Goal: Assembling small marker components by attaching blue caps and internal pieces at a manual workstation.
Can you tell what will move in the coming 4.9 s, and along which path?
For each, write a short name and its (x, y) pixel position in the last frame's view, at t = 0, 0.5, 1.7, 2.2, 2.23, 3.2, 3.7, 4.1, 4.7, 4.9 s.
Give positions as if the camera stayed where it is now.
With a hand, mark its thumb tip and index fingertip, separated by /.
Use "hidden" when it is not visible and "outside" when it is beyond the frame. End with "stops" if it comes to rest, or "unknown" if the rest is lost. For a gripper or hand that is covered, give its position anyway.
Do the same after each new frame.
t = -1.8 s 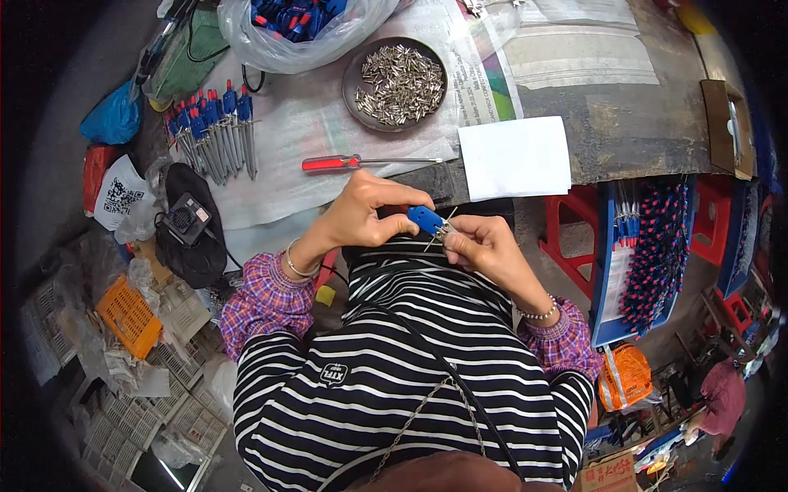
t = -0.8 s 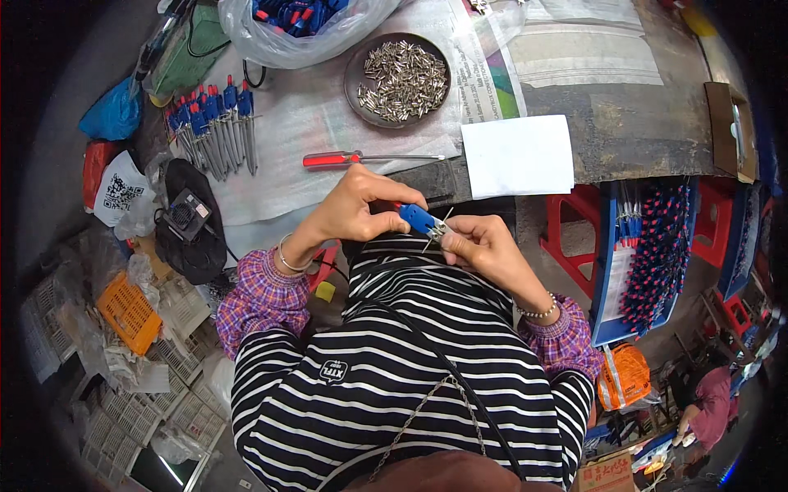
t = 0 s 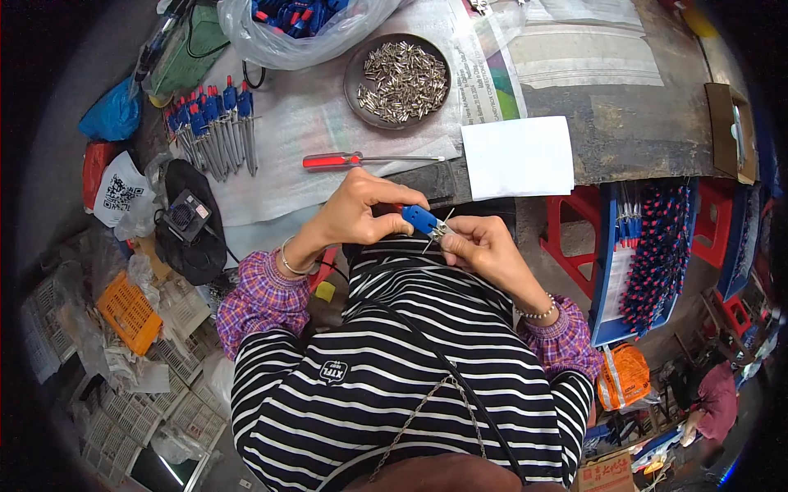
metal drawing compass with blue cap and red tip: (428, 224) (430, 224) (428, 223) (426, 225) (426, 225) (424, 222) (461, 196) stops
small silver screw: hidden hidden hidden hidden hidden hidden hidden hidden (411, 121) (430, 168)
left hand: (410, 230)/(422, 206) (411, 229)/(423, 206) (410, 229)/(421, 205) (407, 230)/(419, 209) (407, 230)/(419, 210) (404, 228)/(418, 205) (389, 101)/(401, 72) (396, 97)/(399, 89) (397, 125)/(403, 114) (421, 174)/(428, 158)
right hand: (441, 240)/(437, 247) (444, 240)/(440, 249) (442, 238)/(437, 244) (442, 240)/(436, 244) (442, 241)/(437, 246) (438, 238)/(435, 248) (467, 217)/(457, 217) stops

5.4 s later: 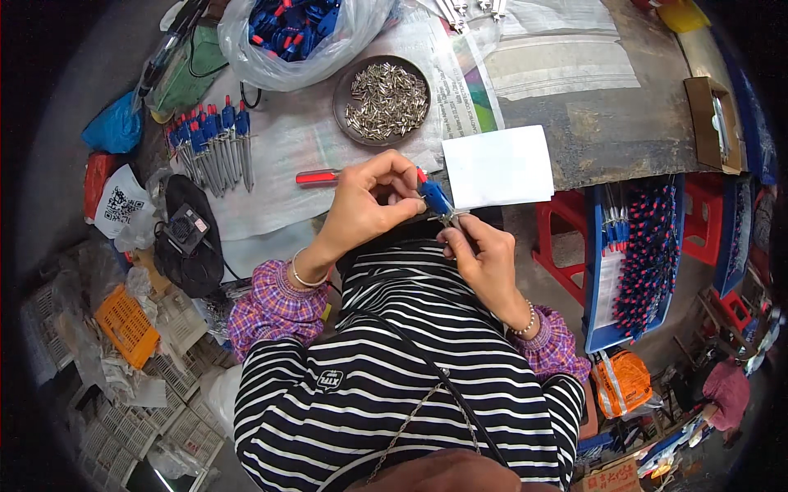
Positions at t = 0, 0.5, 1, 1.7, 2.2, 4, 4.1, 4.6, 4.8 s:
left hand: (420, 206)/(414, 187) (421, 209)/(412, 193) (412, 205)/(407, 193) (410, 205)/(417, 194) (414, 213)/(420, 170) (425, 207)/(425, 197) (425, 207)/(425, 196) (415, 211)/(419, 199) (417, 212)/(418, 200)
right hand: (451, 229)/(447, 233) (455, 236)/(454, 215) (450, 235)/(449, 215) (442, 238)/(444, 225) (442, 240)/(436, 242) (446, 235)/(438, 238) (446, 236)/(438, 238) (441, 239)/(431, 239) (440, 241)/(430, 243)

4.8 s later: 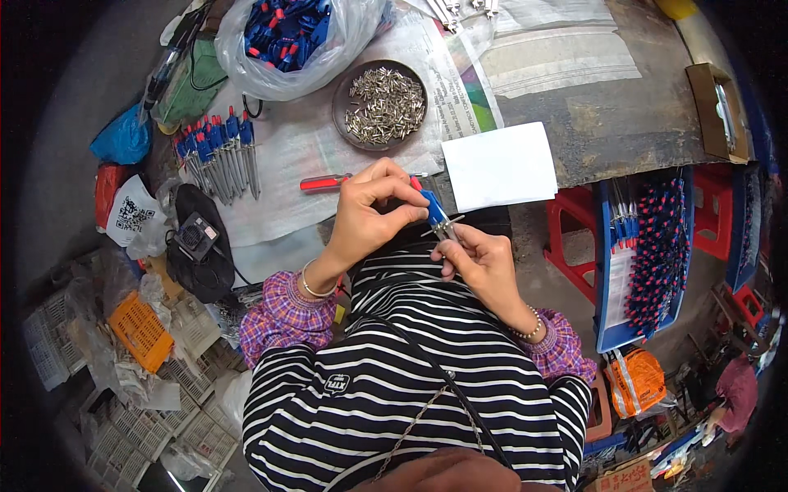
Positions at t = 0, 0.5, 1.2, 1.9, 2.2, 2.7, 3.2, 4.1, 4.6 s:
metal drawing compass with blue cap and red tip: (438, 216) (437, 216) (433, 220) (430, 220) (426, 221) (462, 212) (478, 203) (475, 207) (471, 199)
red-handled screwdriver: (340, 181) (340, 181) (340, 181) (340, 181) (340, 181) (340, 181) (331, 192) (438, 191) (412, 161)
left hand: (421, 214)/(421, 203) (422, 218)/(421, 203) (418, 218)/(415, 209) (418, 220)/(414, 198) (418, 225)/(418, 193) (381, 186)/(380, 154) (339, 196)/(348, 181) (467, 204)/(482, 199) (448, 181)/(453, 173)
right hand: (445, 243)/(435, 245) (449, 242)/(444, 237) (445, 246)/(440, 239) (445, 246)/(441, 231) (444, 247)/(438, 233) (471, 233)/(459, 234) (484, 221)/(472, 221) (475, 220)/(463, 220) (477, 218)/(465, 217)

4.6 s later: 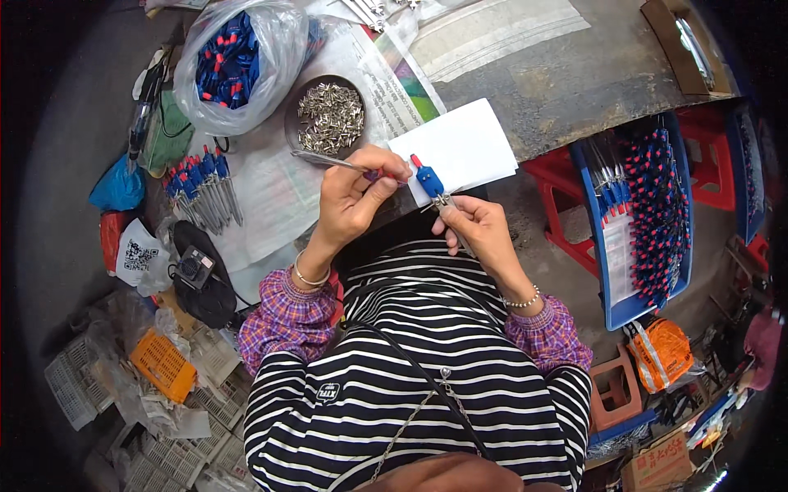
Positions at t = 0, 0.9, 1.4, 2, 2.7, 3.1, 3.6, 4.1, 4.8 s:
metal drawing compass with blue cap and red tip: (436, 192) (416, 213) (409, 235) (422, 241) (450, 213) stops
red-handled screwdriver: (353, 167) (308, 189) (308, 189) (308, 189) (315, 179) (407, 133) (371, 147) (379, 213) (398, 198)
left hand: (395, 179)/(398, 170) (321, 208)/(318, 181) (390, 241)/(400, 217) (363, 230)/(368, 209) (308, 198)/(314, 172) (387, 151)/(396, 125) (401, 171)/(403, 157) (419, 215)/(423, 216) (430, 198)/(440, 188)
right hand: (444, 209)/(433, 211) (426, 233)/(417, 227) (414, 244)/(404, 232) (421, 248)/(414, 247) (451, 210)/(439, 215) (447, 209)/(438, 209) (438, 209)/(431, 211) (434, 210)/(427, 209) (432, 212)/(427, 212)

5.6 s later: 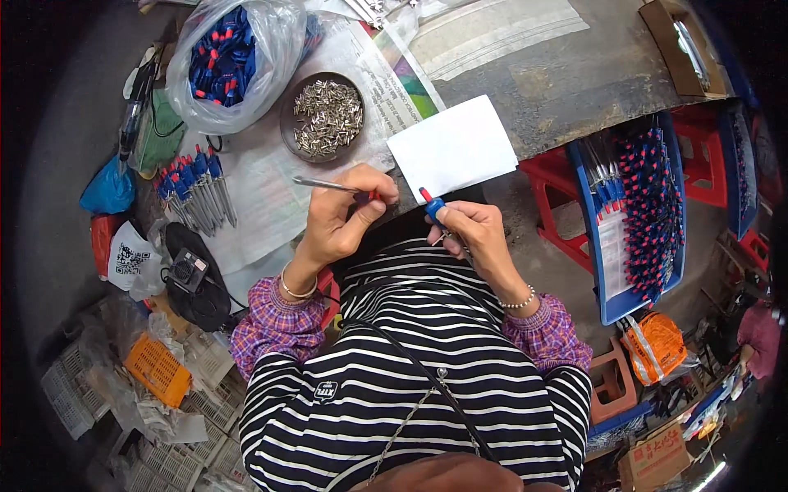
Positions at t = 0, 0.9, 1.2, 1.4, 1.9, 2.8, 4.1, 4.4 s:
metal drawing compass with blue cap and red tip: (437, 214) (406, 246) (404, 253) (401, 270) (401, 261) (432, 223) (445, 202) (444, 204)
red-handled screwdriver: (350, 189) (305, 187) (305, 187) (305, 187) (305, 187) (321, 179) (347, 222) (387, 197)
left hand: (383, 205)/(388, 192) (395, 258)/(404, 229) (400, 263)/(402, 236) (400, 282)/(405, 256) (397, 273)/(401, 246) (325, 204)/(324, 180) (424, 210)/(432, 204) (419, 205)/(423, 195)
right hand: (442, 210)/(430, 219) (411, 246)/(403, 249) (409, 249)/(402, 256) (406, 263)/(404, 277) (406, 256)/(403, 271) (434, 220)/(424, 224) (438, 208)/(430, 211) (437, 208)/(428, 208)

